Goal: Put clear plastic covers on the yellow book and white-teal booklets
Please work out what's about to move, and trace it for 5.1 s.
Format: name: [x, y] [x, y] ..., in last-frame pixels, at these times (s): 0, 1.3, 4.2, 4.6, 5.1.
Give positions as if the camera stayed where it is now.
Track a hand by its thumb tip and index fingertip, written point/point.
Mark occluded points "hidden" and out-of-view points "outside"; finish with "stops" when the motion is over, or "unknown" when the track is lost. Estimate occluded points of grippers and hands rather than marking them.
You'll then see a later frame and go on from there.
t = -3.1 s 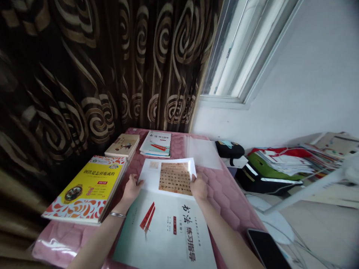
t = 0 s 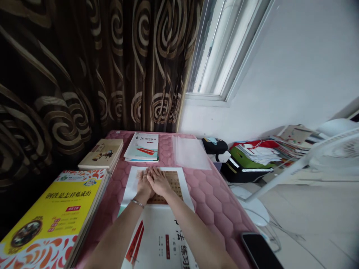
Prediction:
white-teal calligraphy booklet with clear cover: [157, 218] [157, 224] [170, 225] [173, 213] [171, 214]
left hand: [155, 184]/[155, 171] [150, 201]/[149, 188] [126, 192]/[125, 190] [120, 215]/[118, 207] [129, 227]/[137, 211]
right hand: [147, 175]/[151, 168] [171, 176]/[176, 169] [224, 248]/[209, 248] [211, 197]/[203, 200] [178, 211]/[166, 206]

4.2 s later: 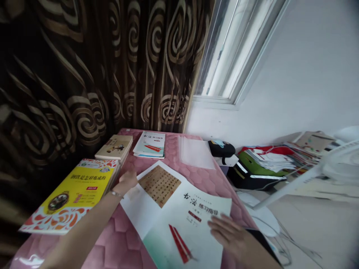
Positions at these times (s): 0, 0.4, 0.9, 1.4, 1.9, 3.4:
white-teal calligraphy booklet with clear cover: [173, 211] [176, 203] stops
left hand: [134, 182]/[134, 180] [129, 199]/[128, 193] [137, 209]/[144, 197] [145, 219]/[144, 200] [141, 245]/[142, 219] [132, 206]/[127, 198]
right hand: [221, 234]/[207, 233] [213, 192]/[205, 195] [181, 201]/[169, 195] [136, 190]/[135, 179] [138, 176]/[140, 167] [205, 195]/[208, 187]

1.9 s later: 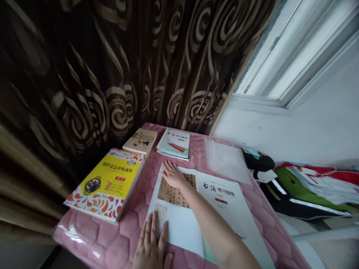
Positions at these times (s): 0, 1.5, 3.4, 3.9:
white-teal calligraphy booklet with clear cover: [199, 209] [200, 210] [206, 213] [201, 213]
left hand: [162, 245]/[167, 220] [155, 203]/[151, 193] [223, 215]/[216, 194] [219, 222]/[216, 204]
right hand: [161, 172]/[163, 164] [238, 211]/[243, 203] [235, 193]/[210, 192] [226, 205]/[220, 196]

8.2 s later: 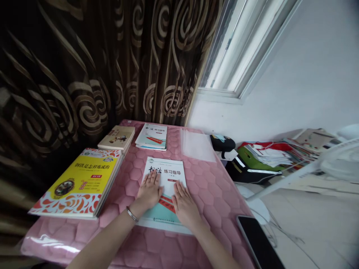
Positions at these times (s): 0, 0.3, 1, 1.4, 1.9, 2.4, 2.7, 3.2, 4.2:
left hand: [161, 186]/[158, 174] [172, 194]/[170, 183] [154, 204]/[153, 187] [154, 203]/[154, 187] [155, 207]/[155, 189] [152, 210]/[151, 194] [152, 210]/[151, 191] [152, 209]/[150, 191] [146, 201]/[149, 189]
right hand: [170, 196]/[172, 184] [176, 199]/[173, 185] [165, 201]/[168, 189] [176, 211]/[177, 195] [176, 211]/[177, 195] [145, 195]/[142, 183] [146, 172]/[144, 165] [144, 179]/[141, 170] [177, 185]/[178, 175]

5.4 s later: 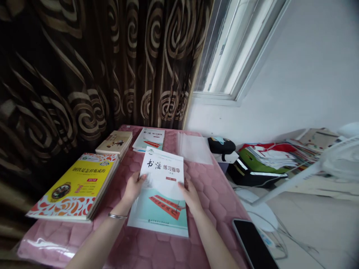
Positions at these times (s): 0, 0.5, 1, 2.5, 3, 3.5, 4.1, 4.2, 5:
white-teal calligraphy booklet with clear cover: [160, 191] [161, 191] [164, 194] [151, 187] [159, 197] [162, 202] stops
right hand: [178, 181]/[179, 177] [178, 189]/[177, 191] [181, 190]/[180, 193] [170, 191]/[161, 190] [174, 219]/[165, 215] [186, 231]/[171, 221] unknown

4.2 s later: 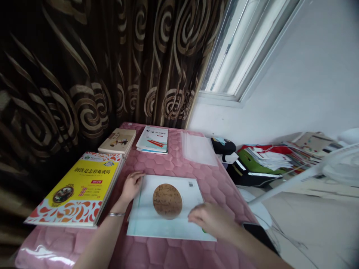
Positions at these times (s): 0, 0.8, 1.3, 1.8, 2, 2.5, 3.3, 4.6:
left hand: [140, 178]/[145, 174] [140, 181]/[144, 175] [140, 180]/[143, 174] [140, 180]/[143, 174] [141, 183]/[145, 179] [147, 241]/[156, 214] [147, 211]/[147, 215] [149, 151]/[147, 151]
right hand: [191, 213]/[190, 222] [175, 144]/[177, 144] [176, 152]/[173, 149] [180, 243]/[173, 219] [180, 237]/[172, 220] [180, 237]/[172, 221] [182, 223]/[177, 226] [153, 187]/[149, 177]

